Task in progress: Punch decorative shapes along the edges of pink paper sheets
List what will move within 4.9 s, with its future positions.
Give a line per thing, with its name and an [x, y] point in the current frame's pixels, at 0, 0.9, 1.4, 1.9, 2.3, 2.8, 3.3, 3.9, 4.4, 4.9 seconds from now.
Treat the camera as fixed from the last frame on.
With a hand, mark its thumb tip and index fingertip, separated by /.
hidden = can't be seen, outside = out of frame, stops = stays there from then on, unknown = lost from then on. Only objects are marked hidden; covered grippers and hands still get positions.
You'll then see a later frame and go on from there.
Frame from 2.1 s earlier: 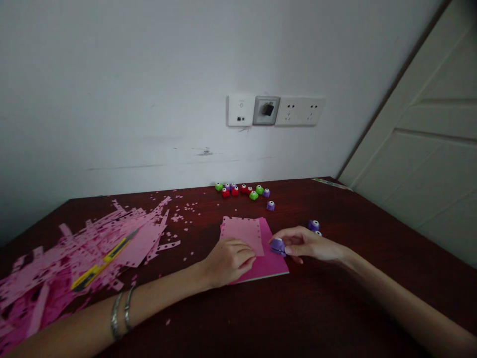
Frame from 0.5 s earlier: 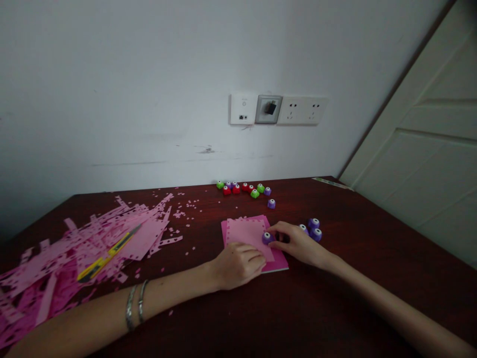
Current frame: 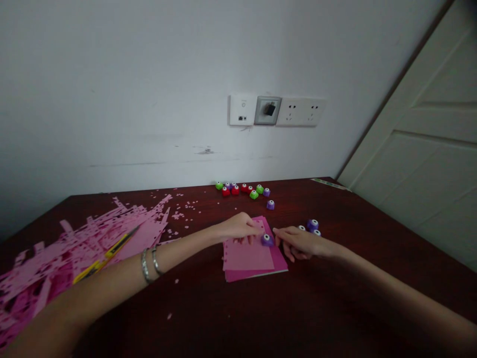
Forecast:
purple craft punch: [267, 240] [267, 240] [268, 241] [267, 242] [267, 241] [276, 238] [280, 231] [275, 232] [261, 232] [232, 192]
left hand: [264, 233]/[256, 242] [265, 240]/[260, 247] [266, 241]/[258, 245] [267, 241]/[260, 241] [262, 224]/[253, 231] [264, 265]/[254, 230] [266, 265]/[255, 232] [272, 245]/[271, 230] [261, 240]/[265, 233] [230, 199]/[232, 197]
right hand: [271, 229]/[280, 247] [266, 233]/[285, 253] [269, 237]/[292, 250] [276, 248]/[287, 250] [275, 243]/[270, 238] [277, 241]/[273, 236] [286, 231]/[278, 235] [281, 237]/[272, 233] [267, 235]/[261, 228] [268, 227]/[263, 225]

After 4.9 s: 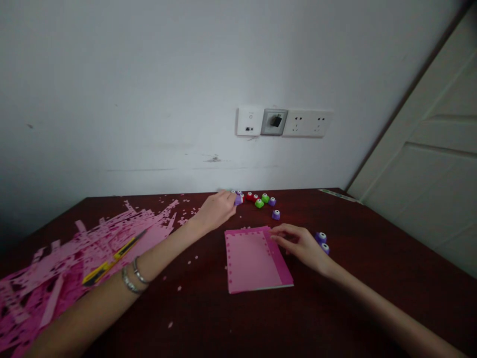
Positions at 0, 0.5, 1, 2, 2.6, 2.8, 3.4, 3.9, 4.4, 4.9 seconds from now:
purple craft punch: [276, 215] [276, 215] [279, 215] [285, 214] [245, 218] [242, 215] [233, 209] stops
purple craft punch: hidden hidden hidden [305, 234] [284, 222] [278, 212] [276, 216] [284, 205] stops
purple craft punch: [324, 249] [324, 249] [324, 249] [324, 249] [324, 249] [324, 249] [324, 249] [324, 249] [324, 249] [302, 236]
purple craft punch: [320, 239] [320, 239] [320, 239] [320, 239] [320, 239] [320, 239] [320, 239] [320, 239] [320, 239] [330, 235]
left hand: [236, 207]/[238, 205] [242, 210]/[241, 207] [244, 206]/[240, 206] [285, 217]/[290, 213] [243, 218]/[255, 210] [238, 215]/[250, 206] [231, 207]/[243, 204] [234, 210]/[237, 201] [319, 248]/[302, 234] [298, 240]/[306, 241]
right hand: [273, 237]/[269, 235] [269, 230]/[264, 228] [270, 224]/[265, 222] [309, 238]/[297, 229] [289, 222]/[278, 214] [282, 212]/[273, 210] [277, 210]/[267, 214] [280, 207]/[282, 205] [332, 239]/[310, 229] [336, 242]/[317, 230]

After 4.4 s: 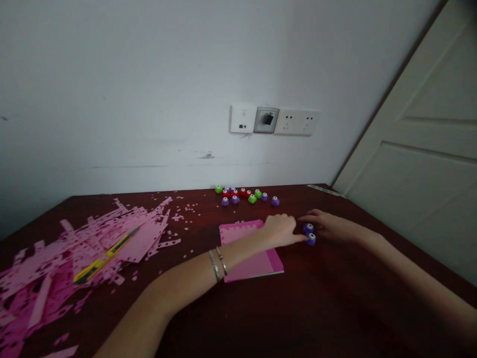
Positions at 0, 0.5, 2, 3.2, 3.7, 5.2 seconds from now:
yellow utility knife: [105, 258] [105, 258] [105, 258] hidden [96, 241] [90, 199]
purple craft punch: [311, 239] [292, 226] [245, 200] stops
purple craft punch: [308, 229] [317, 224] [263, 202] stops
left hand: [308, 237]/[292, 226] [289, 229]/[296, 230] [238, 209]/[236, 210] unknown
right hand: [319, 229]/[300, 221] [322, 230]/[306, 221] [264, 211]/[264, 209] [253, 240]/[245, 228] [267, 246]/[259, 237] [252, 266]/[243, 256]

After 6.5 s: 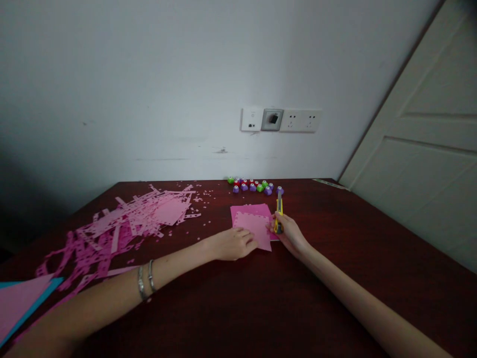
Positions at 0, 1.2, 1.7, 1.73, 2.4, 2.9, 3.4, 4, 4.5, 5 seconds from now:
light pink paper sheet with punched edges: hidden [279, 281] [276, 280] [273, 279] [262, 271] [264, 279] stops
yellow utility knife: [279, 211] [275, 213] [296, 233] [297, 235] [291, 247] [291, 262] [288, 260] [286, 257] stops
right hand: [275, 211]/[276, 219] [272, 213]/[270, 219] [299, 241]/[293, 230] [301, 245]/[294, 233] [295, 252]/[284, 244] [299, 272]/[286, 257] [296, 273]/[283, 256] [294, 274]/[282, 255] [295, 278]/[282, 257] [294, 278]/[281, 257]

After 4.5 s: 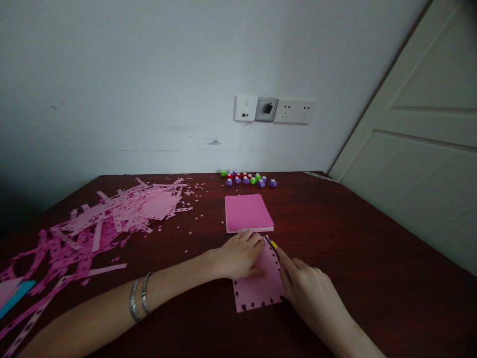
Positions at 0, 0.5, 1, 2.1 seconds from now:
right hand: [288, 268]/[275, 248] [286, 268]/[274, 248] [286, 267]/[273, 248] [291, 282]/[277, 261]

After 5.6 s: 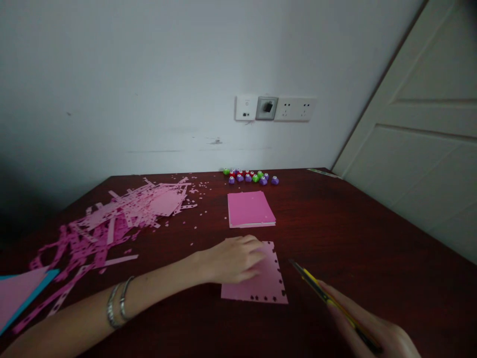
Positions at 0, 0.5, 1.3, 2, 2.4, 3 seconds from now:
light pink paper sheet with punched edges: [253, 271] [263, 269] stops
yellow utility knife: [328, 299] [295, 264] [287, 253] [285, 252] [284, 251] [286, 257]
left hand: [261, 274]/[264, 261] [269, 282]/[270, 250] [274, 281]/[273, 242] [274, 282]/[273, 242] stops
right hand: [332, 314]/[315, 283] [300, 273]/[287, 251] [296, 269]/[284, 249] [294, 272]/[283, 253] [295, 270]/[282, 253] [301, 279]/[284, 259]

